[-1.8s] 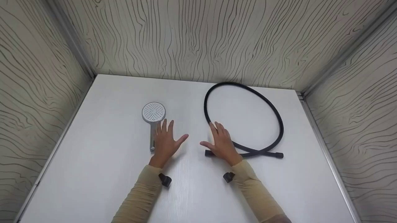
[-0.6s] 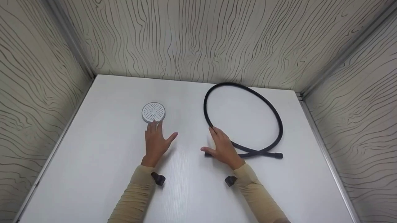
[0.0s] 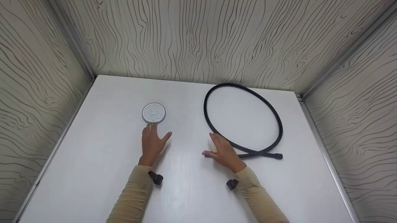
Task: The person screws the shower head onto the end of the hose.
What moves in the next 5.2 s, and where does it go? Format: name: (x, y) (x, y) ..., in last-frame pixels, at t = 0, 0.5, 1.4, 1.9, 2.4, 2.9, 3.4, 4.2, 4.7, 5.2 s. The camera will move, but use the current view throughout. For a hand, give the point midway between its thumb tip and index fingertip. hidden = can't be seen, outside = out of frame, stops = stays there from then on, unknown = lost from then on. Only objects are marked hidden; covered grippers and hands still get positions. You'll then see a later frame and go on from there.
left hand: (168, 132) (165, 135) (163, 138) (161, 139) (163, 141) (165, 140) (167, 140) unknown
right hand: (211, 148) (211, 154) (211, 161) (213, 161) (214, 160) (214, 160) (215, 158) (215, 158) (215, 157) (213, 154)

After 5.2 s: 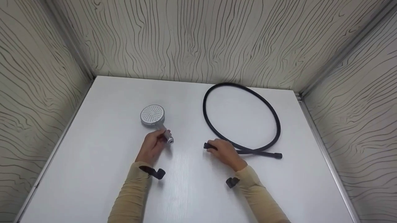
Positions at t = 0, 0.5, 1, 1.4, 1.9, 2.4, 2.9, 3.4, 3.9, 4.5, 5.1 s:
chrome handheld shower head: (156, 120) (155, 117) (155, 115) (159, 112) (157, 110) (156, 109) (155, 108) (155, 108) (156, 112) (153, 118) (153, 121)
left hand: (169, 134) (172, 134) (173, 132) (177, 132) (178, 130) (179, 127) (180, 125) (181, 126) (183, 128) (181, 132) (181, 134)
right hand: (212, 154) (212, 150) (211, 144) (210, 142) (206, 141) (203, 142) (200, 143) (199, 144) stops

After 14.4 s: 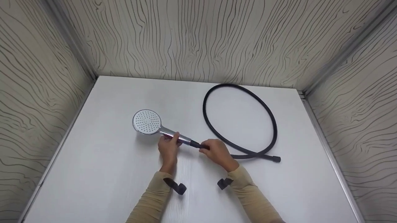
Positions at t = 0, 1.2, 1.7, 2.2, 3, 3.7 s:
chrome handheld shower head: (155, 126) (157, 128) (157, 130) (158, 132) (159, 135) (160, 135)
left hand: (181, 139) (182, 142) (181, 144) (182, 147) stops

